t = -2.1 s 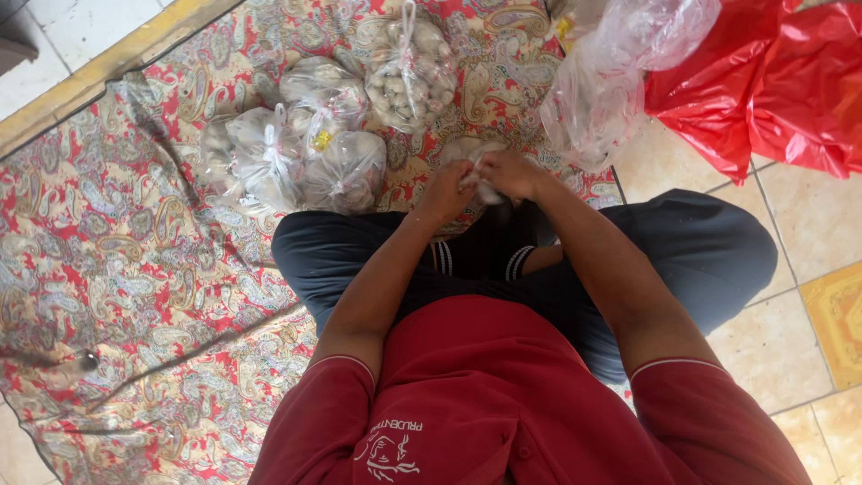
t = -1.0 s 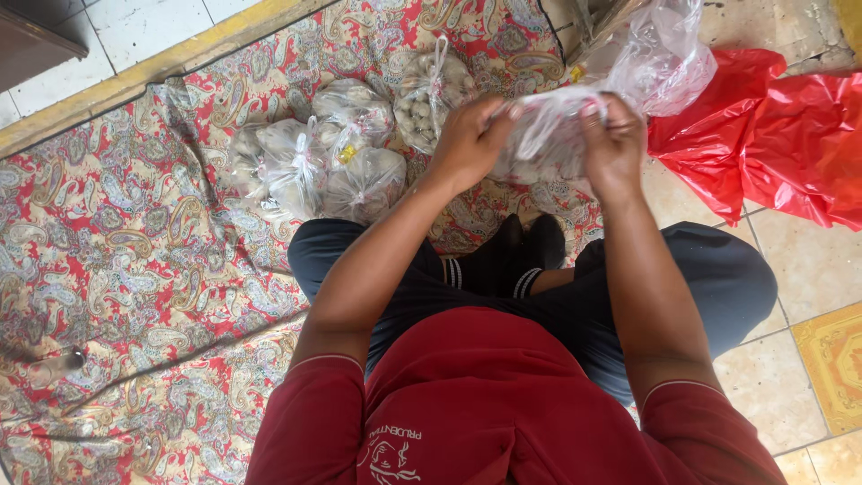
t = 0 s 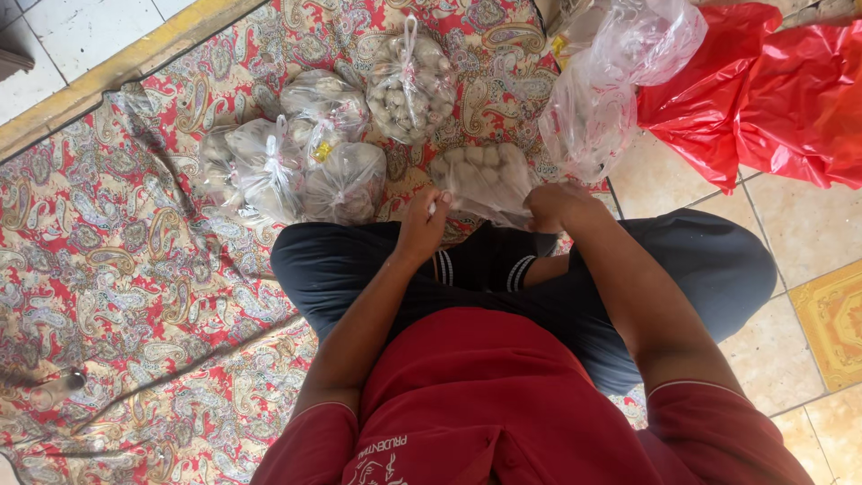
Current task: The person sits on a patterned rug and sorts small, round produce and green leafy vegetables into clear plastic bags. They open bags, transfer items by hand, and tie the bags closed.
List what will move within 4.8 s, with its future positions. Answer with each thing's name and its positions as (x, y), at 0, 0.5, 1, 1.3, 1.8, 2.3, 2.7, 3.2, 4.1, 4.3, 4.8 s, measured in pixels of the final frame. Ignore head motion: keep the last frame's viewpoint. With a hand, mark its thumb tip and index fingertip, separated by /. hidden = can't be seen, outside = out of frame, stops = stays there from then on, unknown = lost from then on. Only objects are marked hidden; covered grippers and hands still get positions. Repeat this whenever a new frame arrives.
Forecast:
clear plastic bag with red print: (485, 183) (484, 172) (472, 173) (470, 176) (474, 168) (486, 155) (491, 164) (527, 166) stops
plain clear plastic bag: (589, 121) (589, 121) (589, 121) (589, 121) (589, 121) (589, 121) (589, 121) (641, 65) (562, 117) (483, 180) (359, 239)
crumpled clear bag with pink lettering: (649, 40) (649, 40) (649, 40) (649, 40) (649, 40) (649, 40) (649, 40) (666, 12) (624, 37) (592, 61) (592, 61)
left hand: (447, 199)/(440, 208) (433, 203)/(444, 171) (452, 167)/(458, 160) (424, 171)/(429, 171) (454, 187)/(441, 174) (441, 173)/(449, 187) (438, 188)/(438, 192) (467, 184)/(451, 165) (384, 200)/(384, 196) (401, 242)/(371, 207) (315, 288)/(297, 253)
right hand: (529, 229)/(528, 212) (500, 180)/(497, 166) (493, 199)/(489, 169) (515, 185)/(506, 167) (521, 176)/(516, 161) (470, 215)/(474, 191) (519, 136)/(519, 130) (625, 48)/(618, 54) (486, 175)/(471, 150) (444, 205)/(427, 171) (447, 187)/(436, 173)

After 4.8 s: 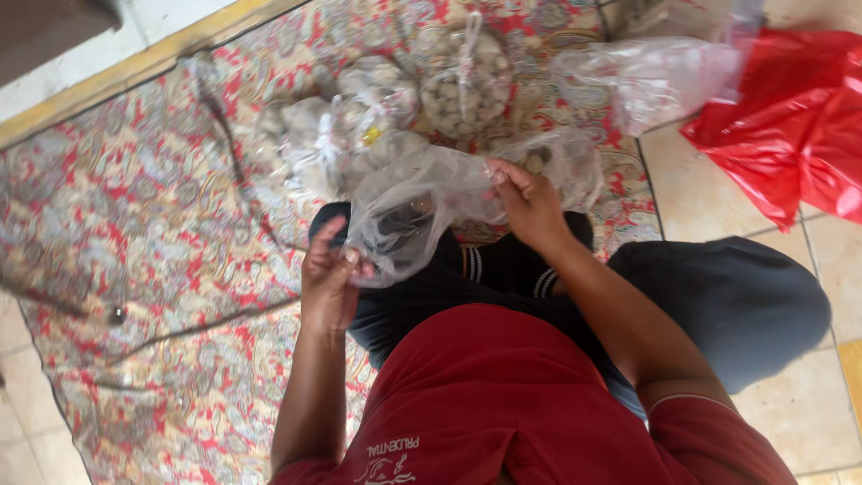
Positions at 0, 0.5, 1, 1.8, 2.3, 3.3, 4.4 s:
clear plastic bag with red print: (559, 164) (538, 166) (529, 168) (568, 169) stops
plain clear plastic bag: (411, 209) (405, 169) (421, 155) (449, 135) (438, 136) (462, 186) (471, 199)
handful of small round produce: hidden hidden hidden hidden (545, 176) (471, 209) hidden
left hand: (354, 253)/(341, 217) (499, 161)/(472, 143) (486, 174)/(481, 169) (513, 159)/(503, 154) (504, 176)/(485, 136) (496, 274)/(516, 239) (463, 213)/(470, 201)
right hand: (497, 177)/(487, 162) (600, 159)/(618, 153) (565, 164)/(565, 149) (577, 183)/(577, 183) (555, 182)/(557, 171) (453, 208)/(444, 191) (530, 185)/(537, 166)

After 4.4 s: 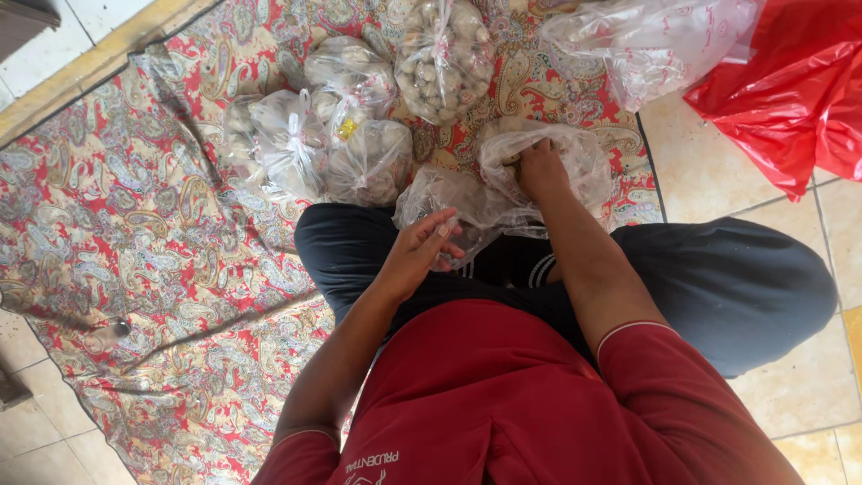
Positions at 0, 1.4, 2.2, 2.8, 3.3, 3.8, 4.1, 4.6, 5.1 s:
plain clear plastic bag: (451, 213) (458, 213) (462, 220) (446, 225) (458, 220) (470, 207) (470, 202) (461, 210) (462, 214)
handful of small round produce: hidden (525, 154) (525, 170) (494, 222) (464, 204) hidden hidden hidden hidden
right hand: (521, 172)/(526, 150) (524, 168)/(522, 150) (536, 166)/(512, 145) (499, 240)/(473, 208) (506, 178)/(502, 180) (558, 144)/(562, 135) (538, 150)/(555, 138) (505, 150)/(516, 139) (522, 153)/(530, 133)

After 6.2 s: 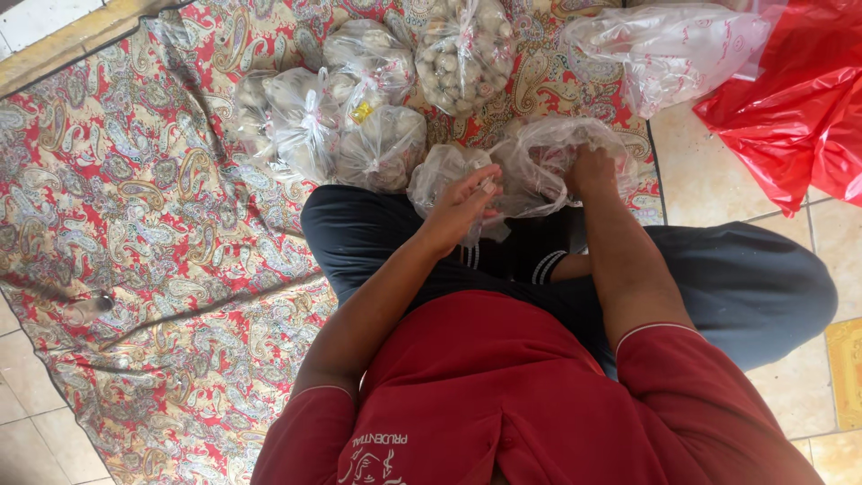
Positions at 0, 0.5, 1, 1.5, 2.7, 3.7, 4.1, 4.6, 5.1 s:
clear plastic bag with red print: (566, 162) (567, 147) (588, 129) (588, 129) (588, 129) (569, 124) (618, 152) (559, 142) (552, 93)
plain clear plastic bag: (455, 186) (483, 185) (502, 176) (497, 180) (485, 178) (468, 178) (457, 193) (462, 181) (493, 186)
left hand: (489, 186)/(498, 168) (480, 147)/(491, 130) (471, 159)/(482, 131) (477, 176)/(487, 152) (401, 179)/(420, 175) (413, 185)/(429, 177) (432, 185)/(442, 160) (522, 165)/(514, 152) (493, 122)/(490, 97)
right hand: (572, 169)/(580, 153) (587, 159)/(594, 145) (544, 180)/(515, 165) (486, 163)/(483, 153) (528, 151)/(533, 133) (519, 140)/(525, 129) (588, 166)/(589, 153) (538, 170)/(534, 147) (582, 128)/(577, 103)

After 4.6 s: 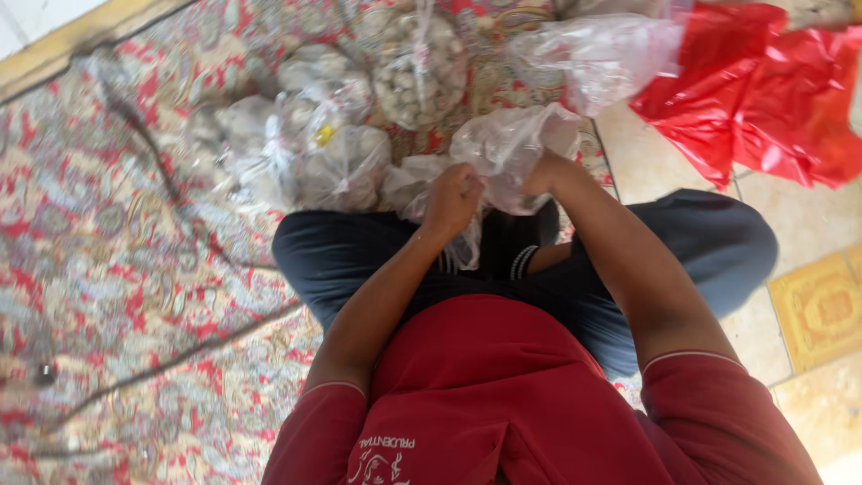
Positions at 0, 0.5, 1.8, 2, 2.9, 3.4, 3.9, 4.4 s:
clear plastic bag with red print: (512, 151) (497, 109) (480, 110) (516, 73) (634, 54) (631, 41) stops
plain clear plastic bag: (428, 199) (458, 201) (437, 192) (440, 194) (436, 200) (430, 203) (503, 114) (516, 53)
left hand: (482, 178)/(473, 167) (450, 142)/(444, 120) (424, 226)/(420, 208) (426, 229)/(421, 209) (414, 229)/(404, 197) (420, 165)/(419, 148) (468, 90)/(481, 71) (473, 66)/(456, 20)
right hand: (498, 182)/(491, 161) (531, 138)/(523, 116) (498, 134)/(502, 123) (572, 63)/(581, 55) (659, 55)/(688, 25) (470, 225)/(466, 177) (558, 78)/(547, 80) (572, 58)/(573, 23)

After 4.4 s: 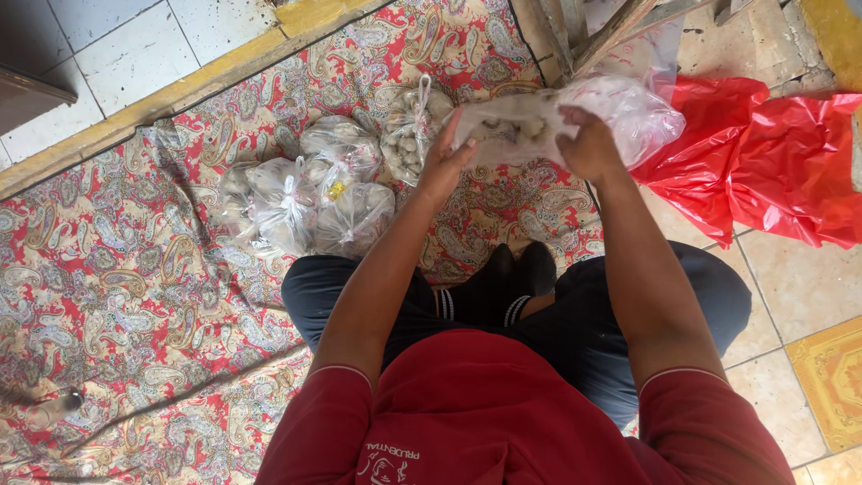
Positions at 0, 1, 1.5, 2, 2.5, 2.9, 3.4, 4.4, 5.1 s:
plain clear plastic bag: (512, 131) (519, 188) stops
leafy green stalk: hidden hidden outside outside outside (637, 1) (517, 158) (540, 129) (500, 163)
left hand: (474, 142)/(460, 105) (411, 272)/(410, 254) (388, 291)/(387, 276) (392, 292)/(392, 277) (445, 299)/(449, 277) (462, 242)/(452, 204) (552, 90)/(562, 65) (550, 57)/(553, 42) (515, 97)/(523, 81)

